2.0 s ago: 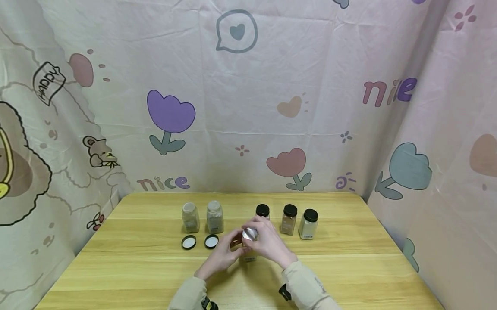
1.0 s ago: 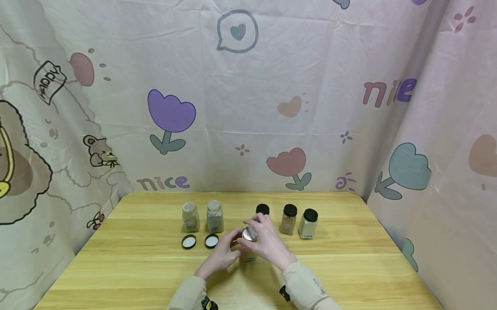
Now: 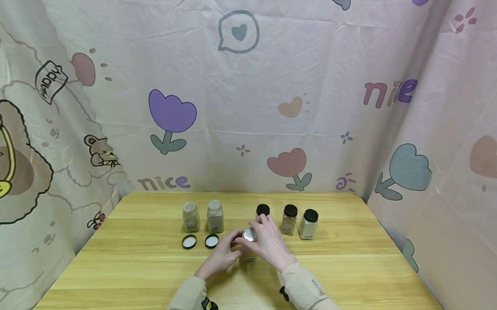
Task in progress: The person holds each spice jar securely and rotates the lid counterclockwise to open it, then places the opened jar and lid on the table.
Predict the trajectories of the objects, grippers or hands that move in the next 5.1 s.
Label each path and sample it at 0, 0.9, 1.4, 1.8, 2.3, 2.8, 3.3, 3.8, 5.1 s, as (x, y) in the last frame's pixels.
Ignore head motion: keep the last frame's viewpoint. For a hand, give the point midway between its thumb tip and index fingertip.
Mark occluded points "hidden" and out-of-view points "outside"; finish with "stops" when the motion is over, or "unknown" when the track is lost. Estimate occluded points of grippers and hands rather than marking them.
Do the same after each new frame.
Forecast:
yellow spice jar: (248, 251) (249, 250) (249, 248) (246, 242) (243, 236) (241, 228) (240, 223) (239, 220) (239, 219)
silver jar lid: (250, 234) (250, 234) (251, 232) (253, 231) (254, 233) (251, 238) (250, 241) (248, 242) (242, 244)
left hand: (244, 244) (245, 244) (244, 242) (242, 238) (238, 231) (234, 223) (232, 219) (231, 214) (221, 223)

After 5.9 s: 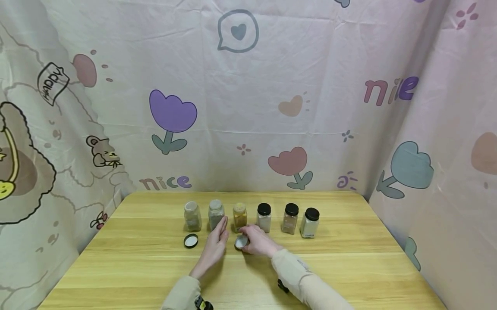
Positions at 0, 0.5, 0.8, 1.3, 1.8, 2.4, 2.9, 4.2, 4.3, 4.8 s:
pale gray spice jar: (263, 220) (263, 220) (263, 220) (263, 220) (263, 220) (263, 220) (264, 220) (265, 241) (265, 243) (263, 252)
black jar lid: (264, 208) (264, 208) (264, 208) (264, 208) (264, 208) (264, 208) (264, 208) (266, 229) (266, 231) (264, 239)
left hand: (221, 225) (221, 227) (220, 230) (223, 235) (226, 234) (223, 233) (223, 232) (243, 232) (247, 232) (259, 238)
right hand: (236, 245) (238, 245) (239, 244) (242, 247) (248, 229) (257, 209) (257, 216) (256, 241) (256, 243) (254, 253)

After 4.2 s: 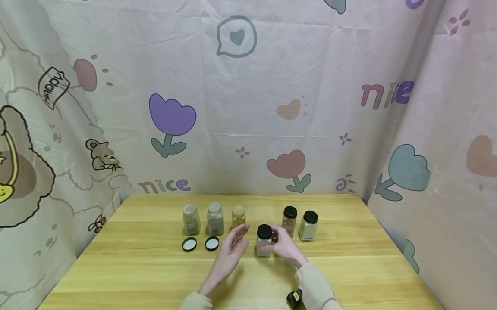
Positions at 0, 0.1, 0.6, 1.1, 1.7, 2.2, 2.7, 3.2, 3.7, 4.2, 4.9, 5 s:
pale gray spice jar: (264, 244) (263, 246) (262, 255) (260, 258) stops
black jar lid: (265, 232) (264, 233) (263, 242) (260, 245) stops
left hand: (242, 234) (246, 235) (258, 240) (260, 244) (262, 247) (256, 244) stops
right hand: (255, 244) (255, 245) (253, 255) (250, 258) stops

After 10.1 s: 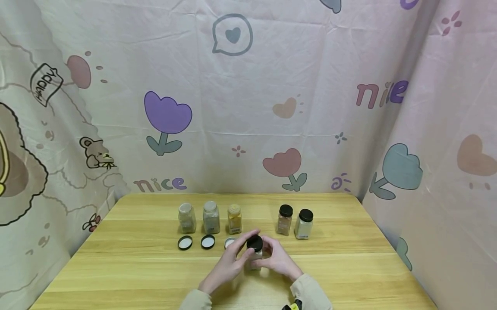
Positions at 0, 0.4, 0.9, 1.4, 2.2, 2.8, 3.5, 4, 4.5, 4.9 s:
black jar lid: (255, 243) (254, 242) (255, 243) (254, 243) (255, 243) (255, 243) (255, 243) (255, 244) (251, 239) (246, 237)

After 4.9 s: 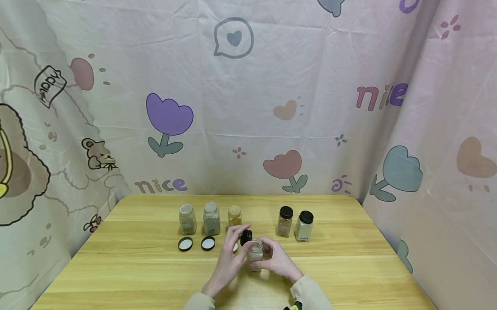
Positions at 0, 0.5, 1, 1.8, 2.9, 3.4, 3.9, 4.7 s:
pale gray spice jar: (256, 256) (255, 256) (257, 254) (261, 244) (258, 224) (257, 220) stops
black jar lid: (246, 238) (244, 237) (243, 239) (245, 240) (248, 247) (249, 245) (251, 244) (255, 243)
left hand: (247, 236) (244, 238) (243, 241) (244, 241) (246, 250) (247, 249) (249, 248) (251, 246)
right hand: (245, 258) (246, 258) (247, 256) (251, 246) (251, 222) (250, 220) (256, 215) (274, 202)

